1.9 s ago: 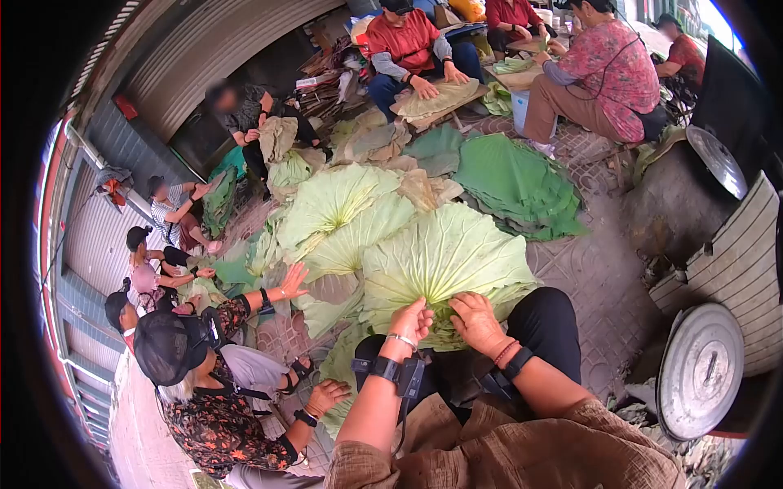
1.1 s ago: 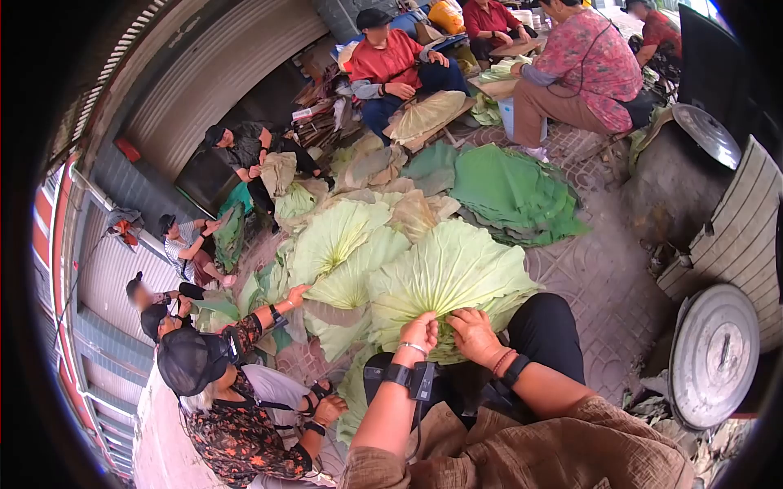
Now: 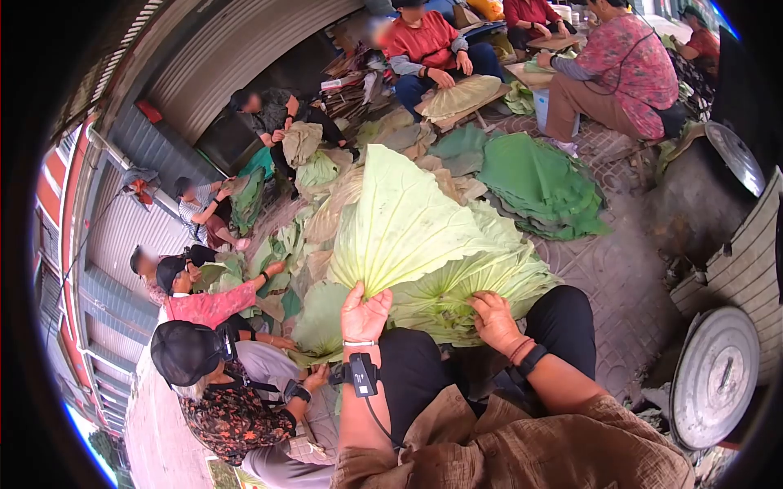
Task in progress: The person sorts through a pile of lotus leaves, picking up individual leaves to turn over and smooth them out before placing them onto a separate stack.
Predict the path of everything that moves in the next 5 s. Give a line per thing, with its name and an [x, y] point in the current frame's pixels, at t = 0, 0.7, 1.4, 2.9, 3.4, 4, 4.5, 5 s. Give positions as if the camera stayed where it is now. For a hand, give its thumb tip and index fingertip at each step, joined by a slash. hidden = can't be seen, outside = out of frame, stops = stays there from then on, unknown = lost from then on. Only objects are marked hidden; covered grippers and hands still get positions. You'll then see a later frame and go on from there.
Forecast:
pale green lotus leaf: [398, 226] [353, 371] [359, 383] [356, 379] [356, 379] [356, 379] hidden hidden
pale green lotus leaf: [483, 269] [483, 269] [483, 269] [483, 269] [446, 264] [446, 248] [345, 257] [342, 381]
left hand: [357, 283]/[364, 274] [379, 388]/[378, 386] [370, 403]/[377, 400] [364, 389]/[361, 390] [447, 294]/[434, 285] [408, 274]/[407, 283] [321, 294]/[322, 293] [381, 397]/[381, 396]

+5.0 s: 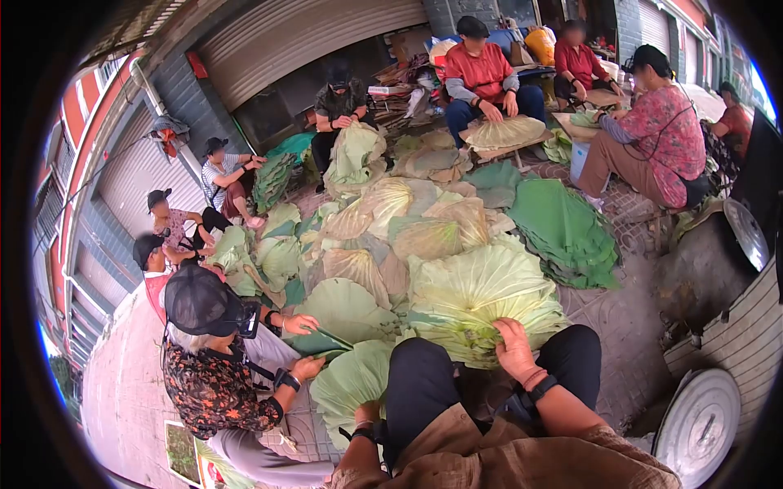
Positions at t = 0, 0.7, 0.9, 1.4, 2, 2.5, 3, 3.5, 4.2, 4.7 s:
pale green lotus leaf: [355, 379] [369, 389] [369, 389] [369, 389] [369, 389] [369, 389] hidden hidden hidden hidden
pale green lotus leaf: [480, 287] [480, 287] [480, 287] [480, 287] [488, 284] [488, 285] [483, 277] [366, 292] [360, 373] [352, 375]
left hand: [378, 403]/[378, 402] [375, 397]/[372, 398] [362, 343]/[362, 341] [478, 323]/[477, 322] [490, 322]/[490, 325] [486, 318]/[490, 327] [465, 294]/[461, 292] [357, 333]/[354, 332] [387, 414]/[386, 414] [364, 400]/[362, 404]
right hand: [501, 345]/[496, 324] [501, 343]/[496, 324] [501, 342]/[497, 323] [502, 335]/[502, 320] [503, 333]/[502, 318] [504, 330]/[504, 318] [504, 331]/[509, 315] [496, 336]/[499, 313] [495, 336]/[494, 316] [495, 337]/[493, 316]

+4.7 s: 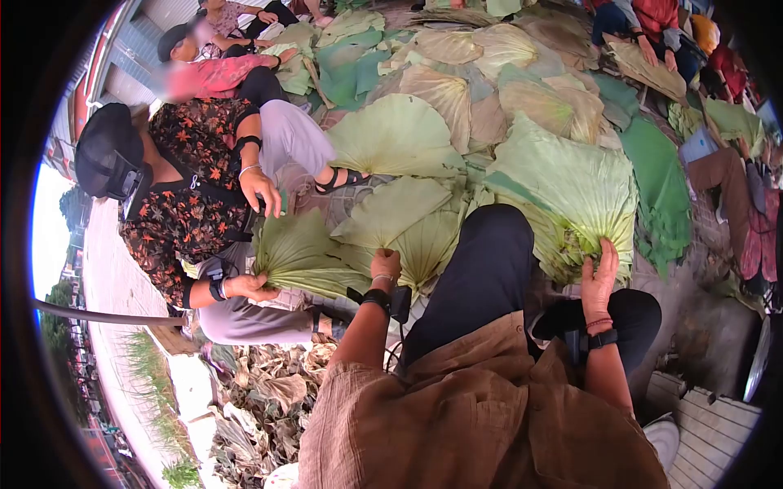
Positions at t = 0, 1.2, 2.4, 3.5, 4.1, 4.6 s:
pale green lotus leaf: [391, 213] [389, 202] [420, 226] [694, 295] stops
pale green lotus leaf: [565, 183] [565, 183] [565, 183] [565, 183] [581, 198] [562, 162]
left hand: [395, 250]/[390, 253] [398, 244]/[388, 237] [448, 277]/[459, 261] [591, 252]/[588, 257] [595, 228]/[592, 219] [558, 193]/[555, 177]
right hand: [591, 261]/[603, 238] [590, 263]/[601, 240] [588, 265]/[600, 241] [602, 263]/[612, 249] [615, 270]/[626, 256] [621, 264]/[630, 253]

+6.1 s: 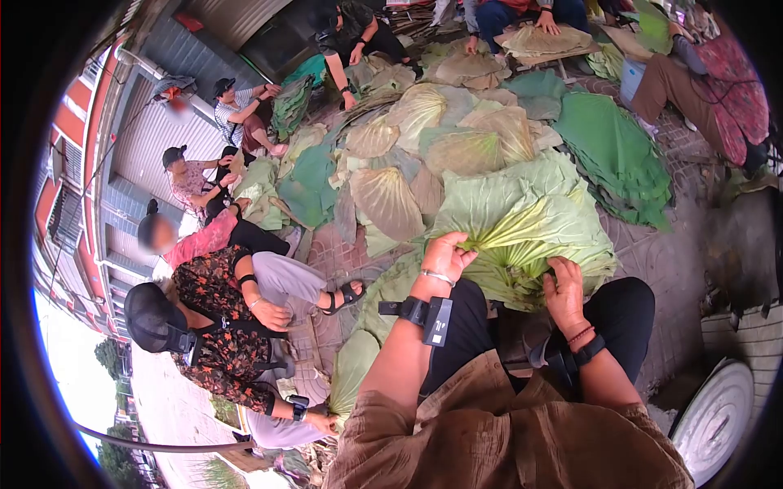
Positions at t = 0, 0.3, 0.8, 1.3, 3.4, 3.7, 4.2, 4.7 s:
pale green lotus leaf: [514, 214] [456, 165] [414, 120] [402, 190] stops
left hand: [464, 233]/[461, 232] [430, 170]/[430, 165] [387, 163]/[378, 172] [488, 232]/[487, 232] [512, 267]/[502, 247] [512, 267]/[502, 247] unknown

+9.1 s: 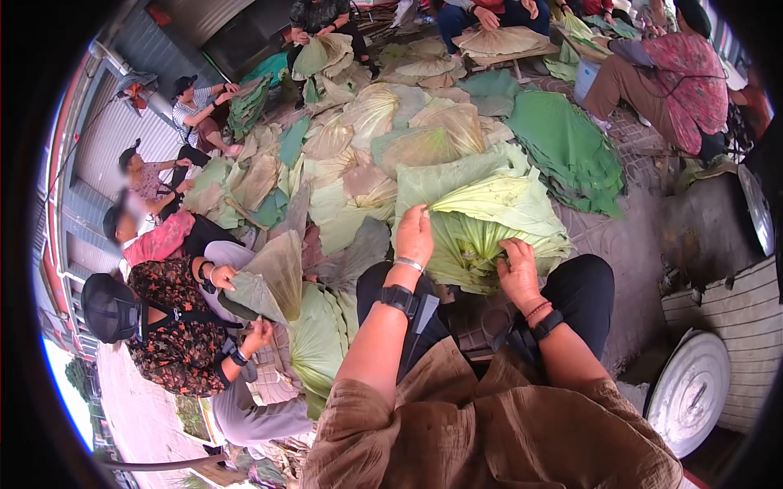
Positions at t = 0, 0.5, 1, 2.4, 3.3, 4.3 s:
pale green lotus leaf: [483, 196] [365, 180] [337, 201] [325, 207] stops
pale green lotus leaf: [471, 238] [471, 238] [471, 238] [471, 238] [471, 238] [383, 232]
left hand: [423, 212]/[422, 205] [306, 182]/[308, 178] [302, 208]/[300, 197] [432, 237]/[427, 219] [455, 255]/[450, 237] [456, 248]/[441, 248]

